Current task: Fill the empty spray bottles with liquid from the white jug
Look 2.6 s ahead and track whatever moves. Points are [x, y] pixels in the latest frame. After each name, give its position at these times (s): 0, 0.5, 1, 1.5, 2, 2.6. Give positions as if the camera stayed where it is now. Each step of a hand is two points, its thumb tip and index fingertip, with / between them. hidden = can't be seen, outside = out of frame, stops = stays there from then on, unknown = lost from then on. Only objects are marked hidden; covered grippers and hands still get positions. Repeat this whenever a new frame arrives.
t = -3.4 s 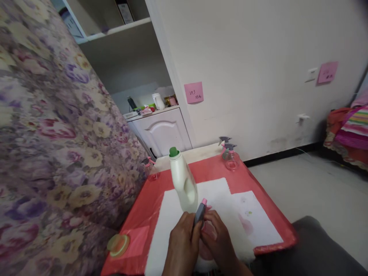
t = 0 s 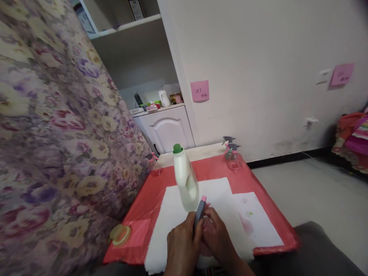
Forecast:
pink spray bottle with grey trigger head: [206, 237] [205, 237] [205, 237] [205, 231] [204, 232] [197, 233]
left hand: [198, 220]/[201, 217] [198, 221]/[199, 219] [198, 220]/[199, 219] [202, 229]/[201, 216] [206, 243]/[198, 221] [199, 245]/[193, 215]
right hand: [198, 224]/[198, 217] [198, 227]/[197, 218] [200, 226]/[198, 219] [198, 244]/[203, 214] [203, 245]/[208, 216] [203, 246]/[207, 219]

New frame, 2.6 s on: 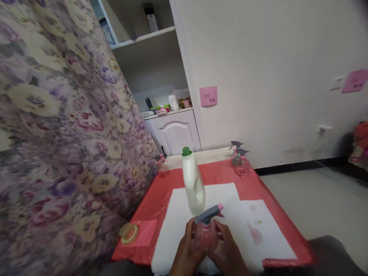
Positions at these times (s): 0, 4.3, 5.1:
pink spray bottle with grey trigger head: [206, 236] [158, 178] [158, 178]
left hand: [208, 249]/[201, 218] [178, 200]/[179, 195] [183, 204]/[186, 199]
right hand: [212, 251]/[215, 223] [238, 171]/[245, 161] unknown

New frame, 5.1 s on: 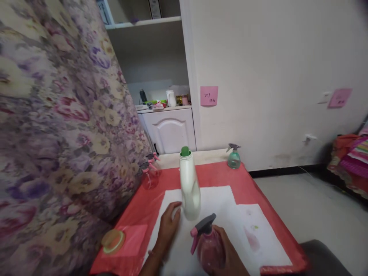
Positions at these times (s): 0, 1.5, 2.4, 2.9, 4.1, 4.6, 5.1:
clear pink spray bottle body: hidden [214, 255] [213, 253] [212, 255] [209, 251] [209, 251] hidden
grey and pink spray head with tube: hidden [208, 231] [204, 223] [202, 225] [185, 220] [187, 223] [149, 218]
left hand: [178, 209]/[181, 203] [213, 245]/[209, 225] [215, 238]/[207, 227] [216, 237]/[208, 229] [200, 231]/[190, 218] [200, 236]/[192, 220] [161, 227]/[157, 212]

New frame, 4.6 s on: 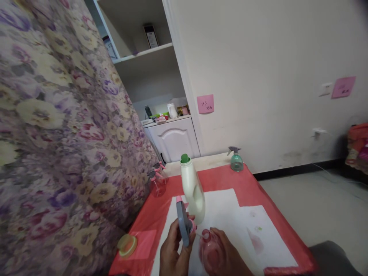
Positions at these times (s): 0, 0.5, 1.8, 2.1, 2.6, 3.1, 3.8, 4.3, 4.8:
clear pink spray bottle body: [212, 251] hidden [212, 234] [211, 198] [200, 161] [196, 157] [193, 155] stops
grey and pink spray head with tube: [183, 222] [153, 219] [162, 215] stops
left hand: [193, 232]/[189, 220] [162, 225]/[160, 214] [165, 221]/[164, 219] stops

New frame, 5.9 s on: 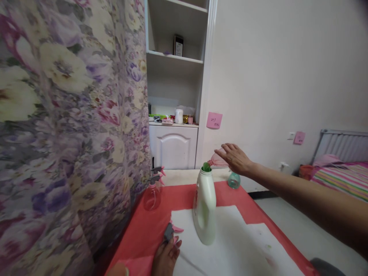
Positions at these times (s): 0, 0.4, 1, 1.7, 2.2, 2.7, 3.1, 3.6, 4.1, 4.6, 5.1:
clear pink spray bottle body: [219, 159] [218, 158] [213, 158] [211, 158] [216, 162] [241, 218] [237, 265] [237, 263] [235, 264] [237, 265] [239, 263]
grey and pink spray head with tube: [170, 232] [170, 232] [170, 233] [170, 233] [171, 232] [172, 229] [169, 227] [201, 214] [227, 222] [234, 233] [237, 231]
left hand: [176, 241]/[173, 238] [176, 240]/[172, 237] [176, 240]/[172, 238] [177, 241]/[173, 238] [176, 240]/[174, 236] [178, 237]/[175, 232] [177, 236]/[172, 228] [218, 224]/[198, 211] [244, 230]/[225, 221] [247, 241]/[234, 233] [251, 241]/[237, 234]
right hand: [231, 159]/[216, 151] [229, 158]/[214, 151] [218, 158]/[208, 153] [216, 158]/[207, 155] [223, 162]/[211, 157] [244, 232]/[240, 205] outside/[235, 242] outside/[236, 240] outside/[235, 240] outside/[234, 240] outside/[236, 240]

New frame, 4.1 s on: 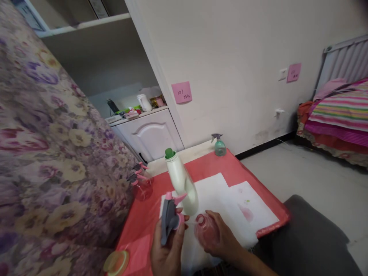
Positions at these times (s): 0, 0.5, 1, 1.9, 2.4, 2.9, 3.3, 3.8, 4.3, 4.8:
clear pink spray bottle body: [206, 232] [209, 232] [209, 231] [209, 233] [208, 234] [213, 237] [216, 241] [217, 244] [218, 249] [208, 235]
grey and pink spray head with tube: [170, 217] [194, 214] [195, 213] [196, 213] [197, 213] [192, 211] [192, 209] [200, 210] [197, 212] [194, 214]
left hand: [183, 222]/[174, 213] [205, 219]/[198, 213] [207, 219]/[199, 213] [206, 220]/[201, 211] [205, 220]/[203, 210] [201, 221]/[200, 212] [197, 220]/[198, 211] [205, 226]/[208, 217] [198, 228]/[202, 215] [204, 222]/[198, 214]
right hand: [207, 247]/[207, 213] [207, 251]/[206, 213] [207, 252]/[207, 213] [209, 251]/[206, 214] [210, 250]/[206, 213] [213, 250]/[213, 217] [219, 259]/[213, 224] unknown

